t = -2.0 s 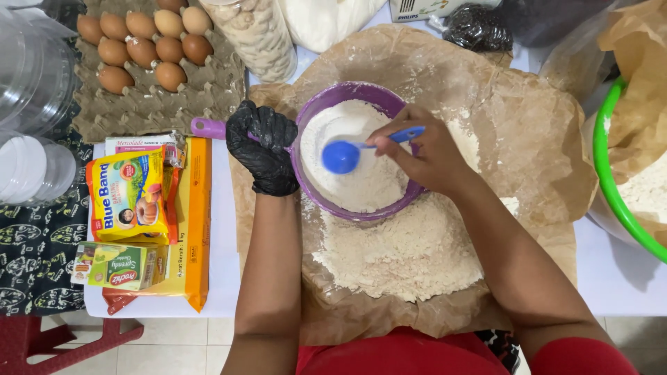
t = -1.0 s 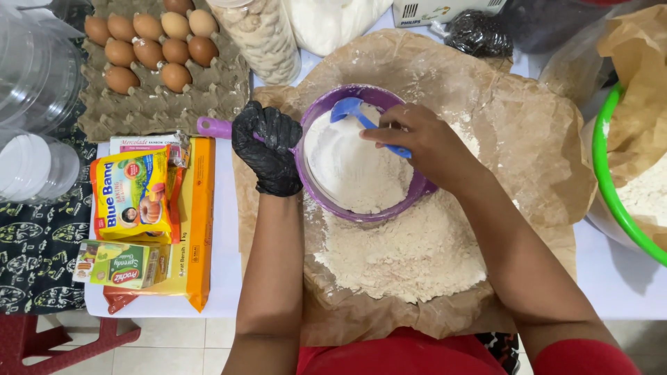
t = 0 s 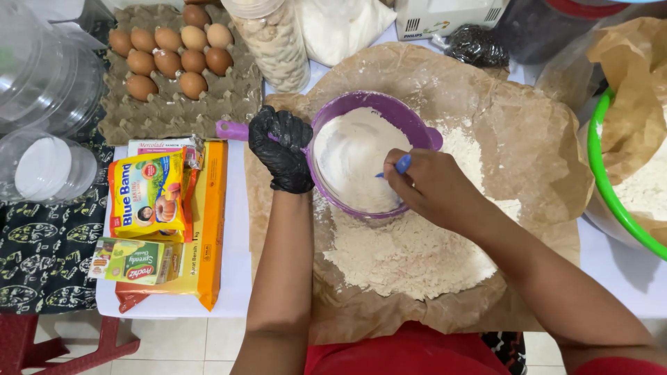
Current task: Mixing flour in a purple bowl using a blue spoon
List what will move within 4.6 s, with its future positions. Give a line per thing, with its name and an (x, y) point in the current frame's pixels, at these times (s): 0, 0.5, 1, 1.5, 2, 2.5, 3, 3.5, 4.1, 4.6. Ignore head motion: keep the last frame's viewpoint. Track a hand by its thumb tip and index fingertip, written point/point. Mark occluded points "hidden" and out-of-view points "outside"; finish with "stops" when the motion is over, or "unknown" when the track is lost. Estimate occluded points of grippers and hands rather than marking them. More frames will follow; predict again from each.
blue plastic measuring spoon: (393, 170) (382, 140) (388, 124) (368, 152) (369, 152) (371, 143) (402, 135) (379, 121) (396, 134) (381, 133)
right hand: (386, 170)/(392, 181) (392, 123)/(383, 133) (400, 130)/(388, 132) (383, 140)/(373, 144) (387, 143)/(375, 151) (385, 138)/(373, 143) (418, 107)/(402, 125) (395, 118)/(385, 121) (401, 120)/(394, 132) (394, 125)/(388, 131)

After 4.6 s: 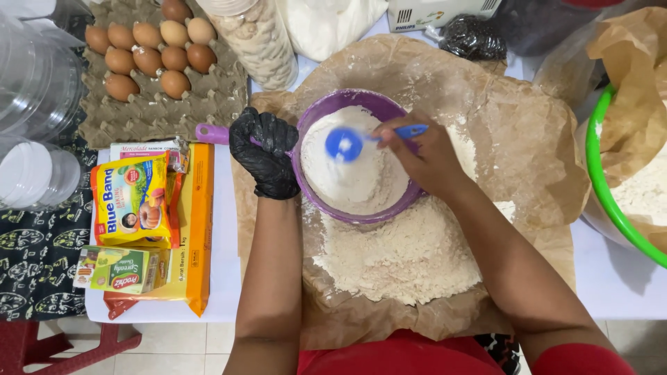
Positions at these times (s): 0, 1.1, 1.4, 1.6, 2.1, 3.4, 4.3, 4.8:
blue plastic measuring spoon: (371, 139) (383, 130) (374, 139) (362, 136) (366, 123) (391, 114) (376, 110) (361, 118)
right hand: (384, 131)/(379, 136) (390, 134)/(378, 134) (384, 156)/(377, 150) (376, 148)/(364, 143) (376, 123)/(369, 128) (401, 106)/(395, 113) (379, 103)/(375, 105) (366, 124)/(365, 113)

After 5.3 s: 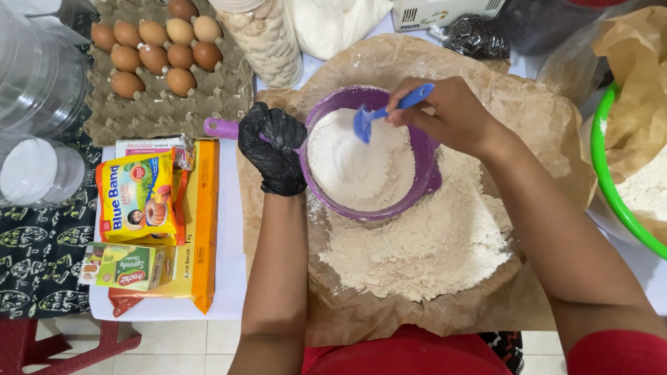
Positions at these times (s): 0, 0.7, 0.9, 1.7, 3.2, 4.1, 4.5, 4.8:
blue plastic measuring spoon: (385, 110) (381, 113) (379, 99) (408, 143) (387, 119) (371, 138) (382, 141) (379, 151)
right hand: (388, 116)/(388, 112) (390, 99)/(388, 104) (394, 84)/(386, 90) (418, 146)/(426, 146) (415, 91)/(414, 97) (390, 116)/(385, 127) (393, 112)/(392, 125) (389, 123)/(386, 136)

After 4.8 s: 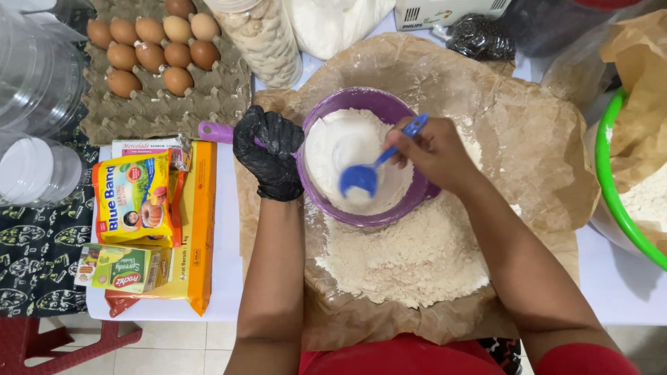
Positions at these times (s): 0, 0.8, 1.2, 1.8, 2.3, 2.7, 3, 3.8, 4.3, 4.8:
blue plastic measuring spoon: (380, 159) (380, 131) (369, 147) (405, 135) (392, 130) (353, 156) (359, 176) (404, 131) (395, 172) (383, 139)
left hand: (251, 114)/(261, 145) (250, 115)/(261, 143) (249, 115)/(260, 143) (251, 117)/(262, 145) (252, 119)/(264, 149) (253, 118)/(263, 149) (250, 117)/(262, 145) (250, 117)/(262, 145) (238, 121)/(260, 143) (241, 119)/(260, 144)
right hand: (392, 131)/(388, 144) (391, 136)/(386, 141) (383, 150)/(375, 153) (424, 105)/(413, 128) (398, 108)/(400, 125) (357, 158)/(355, 166) (368, 169)/(363, 188) (413, 118)/(405, 124) (392, 148)/(392, 167) (395, 142)/(387, 147)

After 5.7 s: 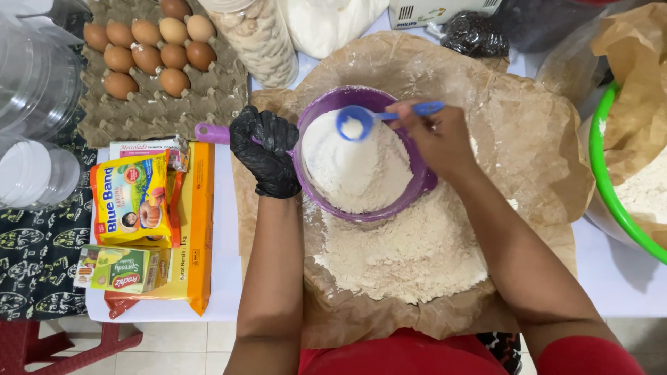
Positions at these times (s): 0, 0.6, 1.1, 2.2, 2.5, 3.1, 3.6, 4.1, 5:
blue plastic measuring spoon: (382, 117) (392, 143) (378, 145) (377, 153) (352, 140) (401, 136) (408, 135) (367, 163) (380, 123)
right hand: (400, 112)/(389, 117) (398, 119)/(391, 129) (392, 121)/(384, 131) (385, 132)/(379, 144) (363, 140)/(354, 141) (408, 111)/(400, 128) (404, 126)/(404, 126) (381, 130)/(374, 150) (396, 111)/(383, 122)

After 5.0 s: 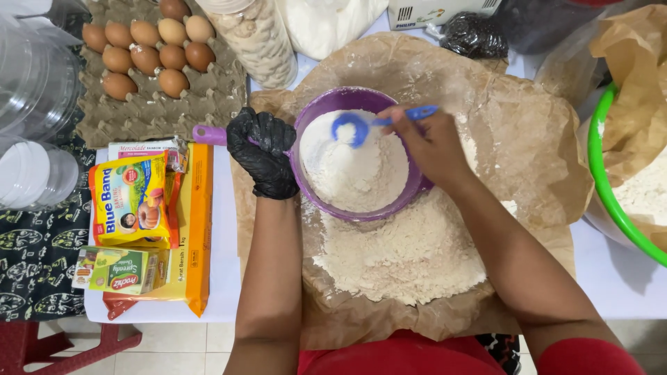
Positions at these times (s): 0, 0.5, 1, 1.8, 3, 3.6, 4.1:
blue plastic measuring spoon: (378, 123) (382, 145) (366, 141) (358, 153) (393, 130) (371, 141) (373, 131)
right hand: (394, 110)/(381, 122) (387, 121)/(380, 135) (382, 132)/(373, 135) (368, 149)/(359, 148) (393, 131)/(389, 128) (380, 137)/(370, 135) (380, 137)/(370, 133)

